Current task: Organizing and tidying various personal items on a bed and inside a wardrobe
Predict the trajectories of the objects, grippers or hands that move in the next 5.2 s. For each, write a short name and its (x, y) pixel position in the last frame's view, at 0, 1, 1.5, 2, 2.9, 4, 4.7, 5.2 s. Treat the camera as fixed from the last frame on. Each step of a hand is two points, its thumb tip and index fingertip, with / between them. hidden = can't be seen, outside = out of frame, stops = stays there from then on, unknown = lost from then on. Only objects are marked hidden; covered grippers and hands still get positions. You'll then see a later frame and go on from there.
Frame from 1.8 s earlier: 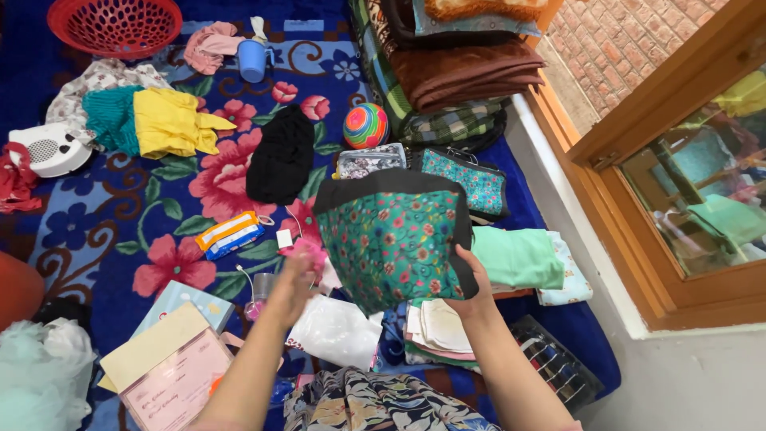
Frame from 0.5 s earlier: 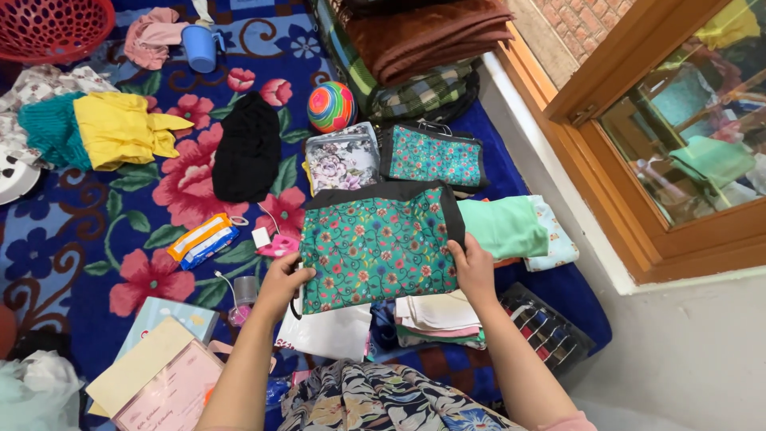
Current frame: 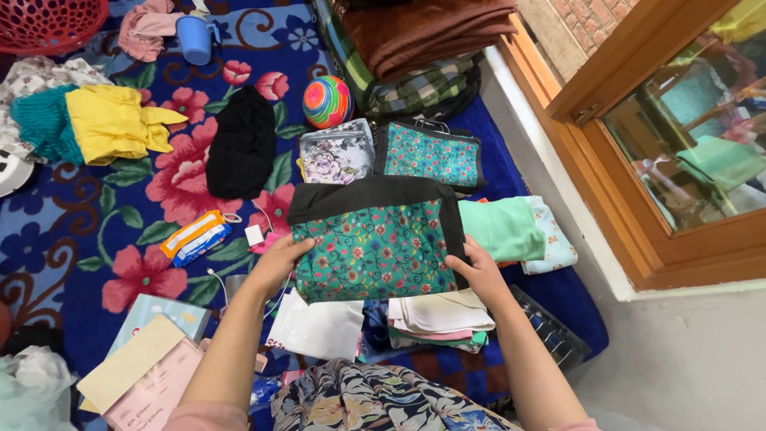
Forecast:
teal floral fabric bag with black trim: (376, 242) (456, 111) (450, 125) (434, 126) stops
pink cloth with heart pattern: (288, 239) (288, 239) (288, 239) (288, 239) (288, 239) (276, 227) (249, 310) (204, 295)
left hand: (322, 240)/(325, 242) (414, 115)/(399, 87) (415, 135)/(430, 121) (403, 180)/(416, 144) (239, 360)/(216, 337) (247, 330)/(230, 307) (273, 303)/(262, 264) (195, 282)/(196, 270)
right hand: (443, 260)/(447, 263) (502, 139)/(497, 127) (483, 156)/(485, 143) (482, 168)/(494, 144) (355, 267)/(357, 259) (305, 238)/(316, 244) (245, 283)/(234, 287) (242, 267)/(234, 257)

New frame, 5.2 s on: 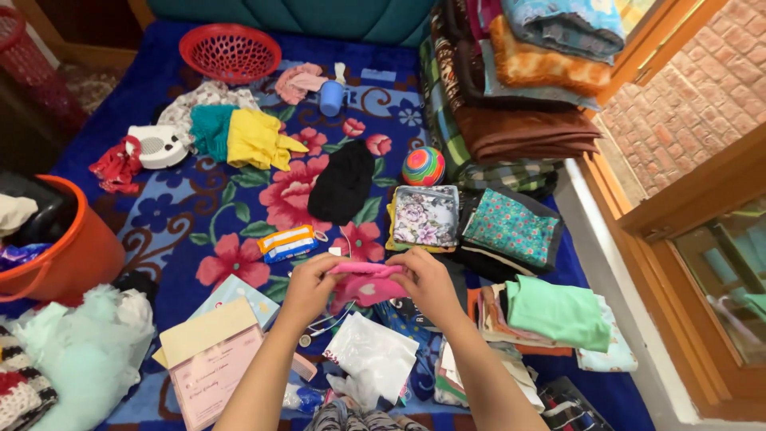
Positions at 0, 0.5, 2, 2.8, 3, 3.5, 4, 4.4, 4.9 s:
pink cloth with heart pattern: (366, 283) (360, 290) (305, 294) (390, 295) (392, 309) (396, 298) (414, 291) (415, 297) (422, 305)
left hand: (348, 275)/(355, 265) (316, 239)/(325, 229) (244, 263)/(247, 256) (378, 301)/(396, 258) (386, 301)/(387, 252) (372, 279)/(375, 273) (386, 251)/(376, 233) (418, 291)/(402, 292) (360, 247)/(384, 255)
right hand: (389, 274)/(388, 264) (439, 276)/(446, 273) (386, 273)/(375, 266) (377, 292)/(389, 270) (400, 280)/(404, 278) (429, 283)/(430, 275) (441, 270)/(442, 258) (428, 278)/(439, 268) (480, 261)/(439, 267)

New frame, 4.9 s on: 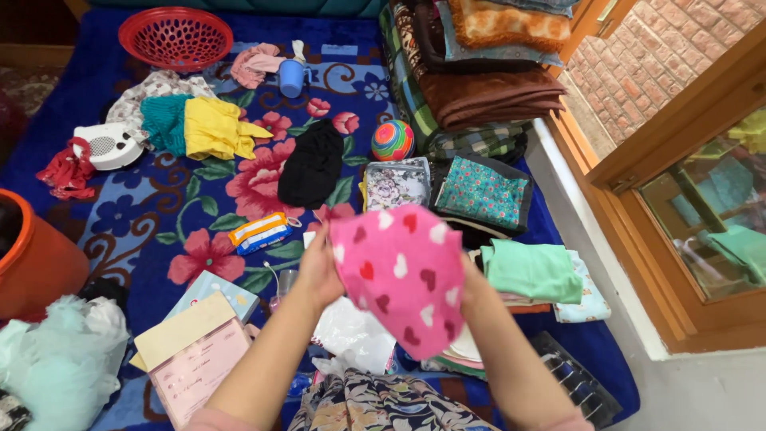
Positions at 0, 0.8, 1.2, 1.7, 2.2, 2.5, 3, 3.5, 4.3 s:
pink cloth with heart pattern: (400, 273) (394, 247) (397, 245) (399, 241) (393, 234) (371, 233) (348, 241) (381, 240) (391, 271)
left hand: (334, 224)/(360, 230) (361, 259)/(325, 210) (329, 238)/(354, 201) (326, 224)/(348, 217) (345, 221)/(343, 184) (327, 205)/(327, 193) (330, 199)/(333, 199) (363, 249)/(356, 209) (373, 264)/(379, 252)
right hand: (452, 224)/(415, 236) (423, 266)/(429, 238) (447, 232)/(441, 228) (464, 233)/(455, 222) (475, 213)/(451, 206) (398, 276)/(400, 250) (365, 250)/(376, 209) (388, 246)/(394, 221) (433, 281)/(409, 262)

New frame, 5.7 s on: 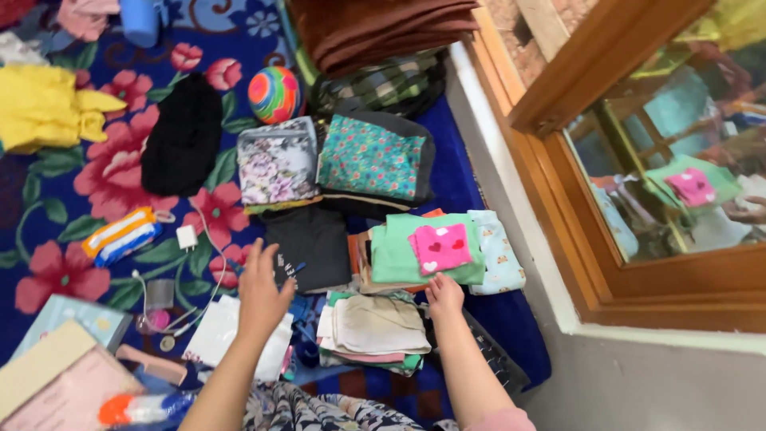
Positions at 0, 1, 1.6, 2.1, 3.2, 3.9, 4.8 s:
pink and cream invitation card: (66, 385) (66, 385) (66, 385) (67, 379) (43, 362) (50, 353) (110, 347)
blue and orange baby wipes pack: (121, 236) (121, 236) (121, 236) (121, 236) (121, 236) (121, 236) (131, 211)
left hand: (291, 283)/(275, 246) outside outside (33, 409)/(4, 418) outside outside (101, 351)/(78, 325)
right hand: (438, 273)/(442, 272) (213, 331)/(221, 318) (134, 313)/(140, 305) (112, 337)/(126, 319) (47, 315)/(31, 311) (119, 295)/(96, 305) (146, 215)/(153, 223)

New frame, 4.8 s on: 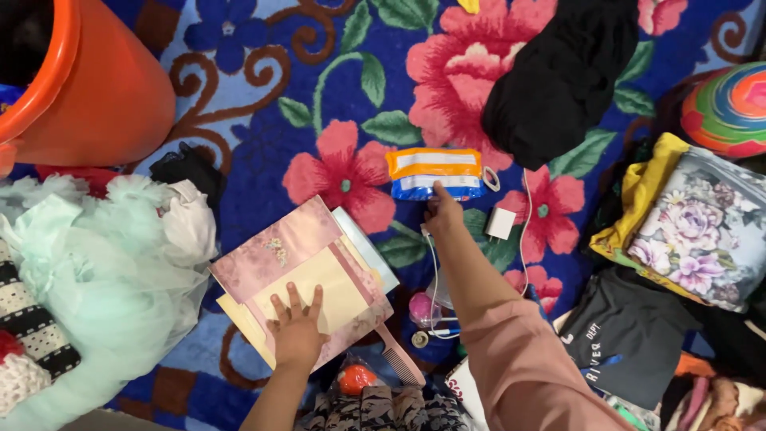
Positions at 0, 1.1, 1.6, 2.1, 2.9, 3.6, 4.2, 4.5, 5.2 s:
pink and cream invitation card: (302, 285) (244, 354) stops
blue and orange baby wipes pack: (434, 174) outside outside outside outside outside outside outside outside
left hand: (327, 338)/(317, 286) outside outside outside outside unknown
right hand: (436, 180)/(439, 198) outside unknown

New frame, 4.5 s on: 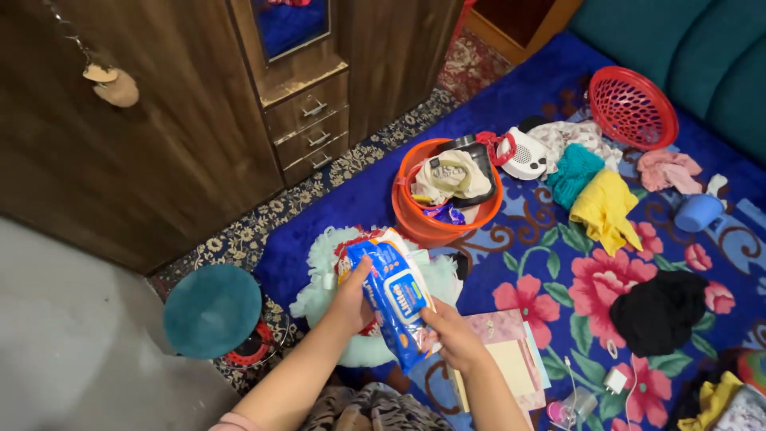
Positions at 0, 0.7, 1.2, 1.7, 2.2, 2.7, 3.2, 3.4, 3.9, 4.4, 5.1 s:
blue and orange baby wipes pack: (396, 297) (371, 243) (385, 228) (418, 221) (436, 218) (358, 122) (324, 77) (322, 63) (370, 36) (438, 43) (428, 13)
left hand: (369, 256)/(388, 256) (346, 201)/(361, 207) (369, 201)/(378, 195) (409, 190)/(418, 189) (433, 188)/(444, 192) (359, 105)/(374, 106) (324, 62)/(341, 62) (322, 48)/(339, 49) (368, 26)/(375, 18) (437, 34)/(440, 31) (430, 4)/(430, 3)
right hand: (422, 311)/(406, 303) (382, 251)/(385, 246) (396, 242)/(401, 230) (427, 237)/(431, 227) (440, 233)/(447, 231) (349, 126)/(367, 135) (314, 81)/(330, 93) (314, 68)/(328, 79) (369, 48)/(381, 54) (436, 48)/(448, 54) outside

